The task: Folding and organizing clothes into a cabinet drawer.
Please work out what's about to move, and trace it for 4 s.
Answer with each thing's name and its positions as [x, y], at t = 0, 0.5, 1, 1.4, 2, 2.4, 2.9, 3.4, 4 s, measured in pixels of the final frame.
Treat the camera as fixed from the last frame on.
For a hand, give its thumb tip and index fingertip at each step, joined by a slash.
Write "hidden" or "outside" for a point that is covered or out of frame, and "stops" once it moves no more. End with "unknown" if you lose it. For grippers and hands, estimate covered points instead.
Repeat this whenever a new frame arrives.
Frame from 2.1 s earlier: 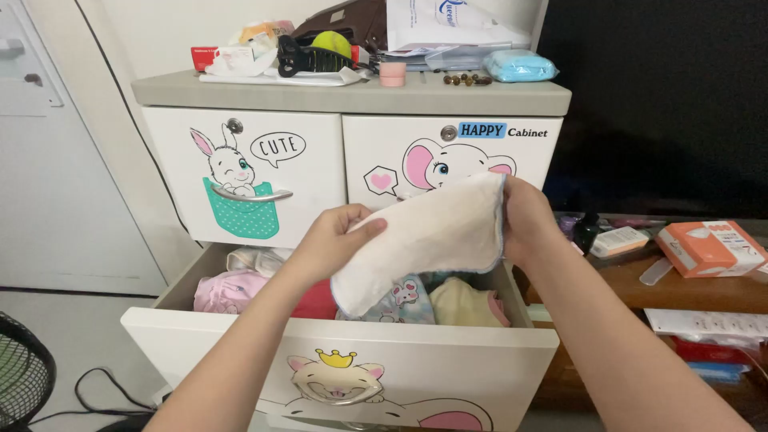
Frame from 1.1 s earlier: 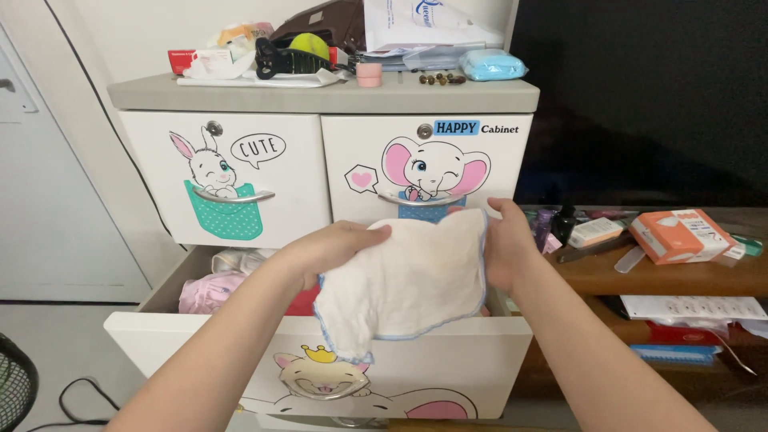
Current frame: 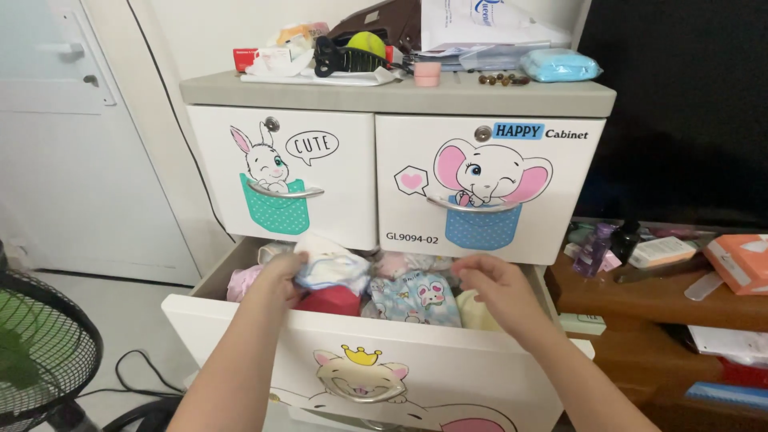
left hand: [317, 248]/[324, 248] [290, 251]/[283, 245] [326, 272]/[316, 255] [466, 295]/[459, 293] outside outside outside outside outside
right hand: [465, 274]/[455, 272] [434, 312]/[433, 302] [431, 313]/[429, 296] [515, 318]/[518, 289] outside outside outside outside outside

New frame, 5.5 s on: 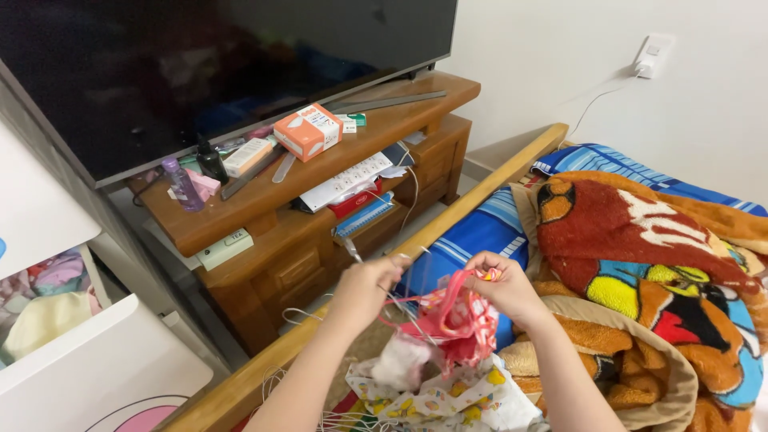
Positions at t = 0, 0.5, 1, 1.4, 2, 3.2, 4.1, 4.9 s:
white cloth with pink trim: [402, 359] [444, 336] [419, 344] [406, 369] [425, 266] [376, 290] [416, 301] [394, 300]
pink polka-dot baby top: [460, 322] [493, 343] [488, 355] stops
bunch of white wire hangers: [378, 300] [355, 276] [342, 277] [330, 307] [328, 346] [281, 386] stops
left hand: [390, 277]/[408, 262] [356, 230]/[368, 223] [324, 234]/[330, 224] [316, 281]/[321, 276] [308, 347]/[307, 339] [324, 249]/[333, 247] [384, 305]/[399, 315] [335, 336]/[318, 291]
right hand: [463, 279]/[467, 276] [469, 314]/[456, 294] [420, 341]/[426, 321] [421, 376]/[418, 347] [459, 255]/[445, 255] [446, 288]/[416, 278] [417, 266]/[397, 278] [462, 229]/[466, 226]

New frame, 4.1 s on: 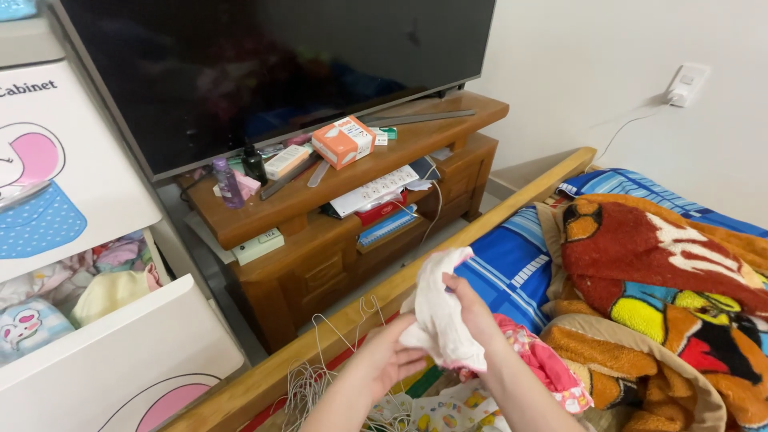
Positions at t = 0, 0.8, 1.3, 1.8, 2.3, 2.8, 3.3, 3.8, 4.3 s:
white cloth with pink trim: [443, 312] [424, 310] [397, 285] [374, 303] [316, 301] [116, 360] outside outside hidden
left hand: [411, 314]/[424, 326] [364, 340]/[348, 296] [306, 248]/[328, 257] [372, 264]/[375, 259] [280, 275]/[297, 258] [105, 346]/[107, 313] outside outside outside
right hand: [446, 277]/[425, 288] [492, 244]/[497, 242] [483, 228]/[502, 212] [387, 268]/[387, 234] [324, 282]/[342, 236] [110, 343]/[119, 257] outside outside outside

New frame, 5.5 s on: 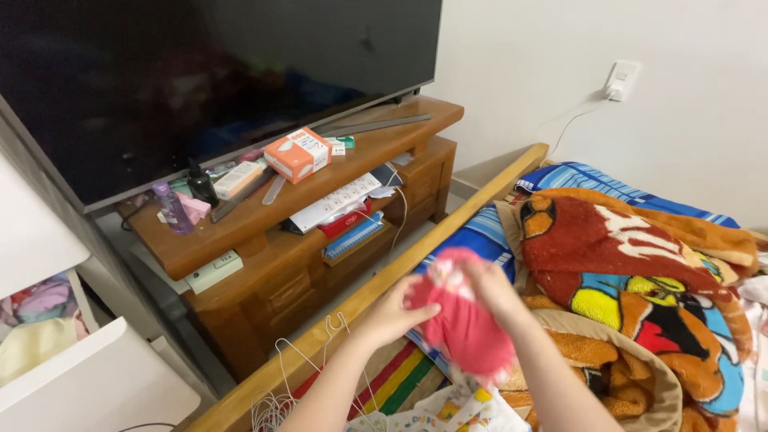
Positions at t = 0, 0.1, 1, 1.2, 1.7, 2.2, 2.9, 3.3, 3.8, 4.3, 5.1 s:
pink polka-dot baby top: [462, 318] [450, 293] [372, 327] [355, 321] [333, 302] [367, 324] [337, 297] [351, 265] [364, 247] [316, 289] [334, 331]
left hand: [434, 308]/[421, 289] [445, 306]/[420, 258] [349, 274]/[368, 263] [326, 270]/[347, 251] [342, 293]/[342, 259] [377, 312]/[358, 272] [336, 327]/[308, 306] [289, 288]/[305, 283] [310, 322]/[317, 322] [248, 238]/[292, 203] [282, 252]/[299, 264]
right hand: [465, 263]/[449, 263] [465, 240]/[449, 242] [396, 260]/[385, 262] [376, 281]/[379, 251] [388, 265]/[379, 263] [349, 309]/[337, 298] [366, 209]/[359, 196] [408, 187]/[426, 161] [438, 167]/[435, 164] [340, 268]/[346, 214] [374, 267]/[362, 250]

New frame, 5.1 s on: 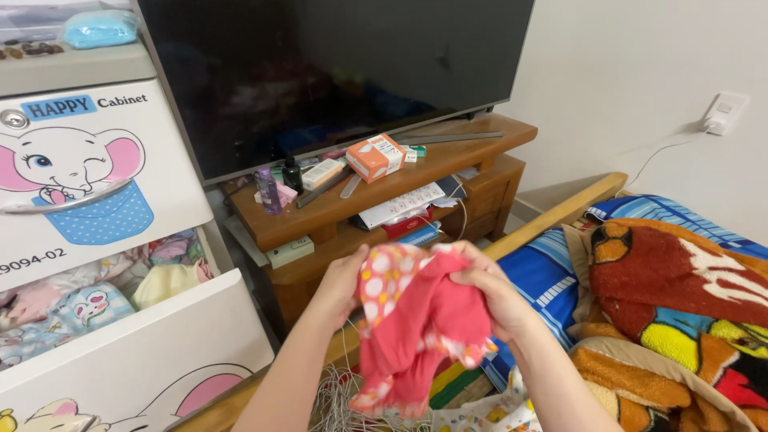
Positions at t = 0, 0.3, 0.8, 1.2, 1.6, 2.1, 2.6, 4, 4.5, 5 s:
pink polka-dot baby top: [420, 324] [398, 360] [406, 354] [415, 290] [394, 322] [442, 337] [402, 355] [410, 315] [400, 313] [399, 305]
left hand: [364, 247]/[376, 261] [407, 279]/[407, 282] [435, 349]/[441, 307] [368, 271]/[378, 259] [350, 233]/[357, 234] [402, 300]/[369, 312] [374, 225]/[383, 247] [323, 247]/[388, 245] [313, 235]/[377, 230] [361, 228]/[387, 228]
right hand: [455, 273]/[443, 255] [444, 297]/[421, 314] [465, 265]/[444, 238] [455, 254]/[451, 209] [473, 243]/[461, 217] [466, 221]/[468, 243] [424, 303]/[418, 295] [483, 243]/[450, 247] [435, 285]/[415, 285] [439, 289]/[411, 295]

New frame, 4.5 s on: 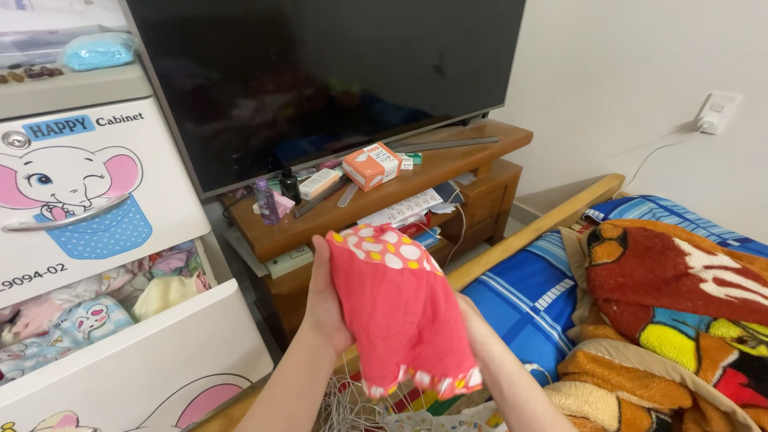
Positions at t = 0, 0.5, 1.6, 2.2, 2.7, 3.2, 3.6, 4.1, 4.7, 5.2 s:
pink polka-dot baby top: [398, 312] [398, 304] [429, 325] [430, 316] [434, 335] [438, 326] [447, 350] [407, 354] [432, 261] [413, 285]
left hand: [310, 237]/[374, 231] [357, 229]/[384, 229] [364, 289]/[367, 291] [356, 305]/[381, 303] [365, 304]/[395, 310] [345, 309]/[363, 298] [380, 351]/[381, 334] [358, 340]/[345, 340] [341, 304]/[328, 304] [328, 282]/[343, 266]
right hand: [433, 284]/[413, 285] [437, 289]/[409, 295] [522, 233]/[498, 241] [496, 234]/[488, 246] [485, 246]/[476, 259] [525, 227]/[511, 235] [495, 244]/[487, 252] [478, 305]/[467, 273] [530, 250]/[542, 248] [508, 243]/[492, 232]

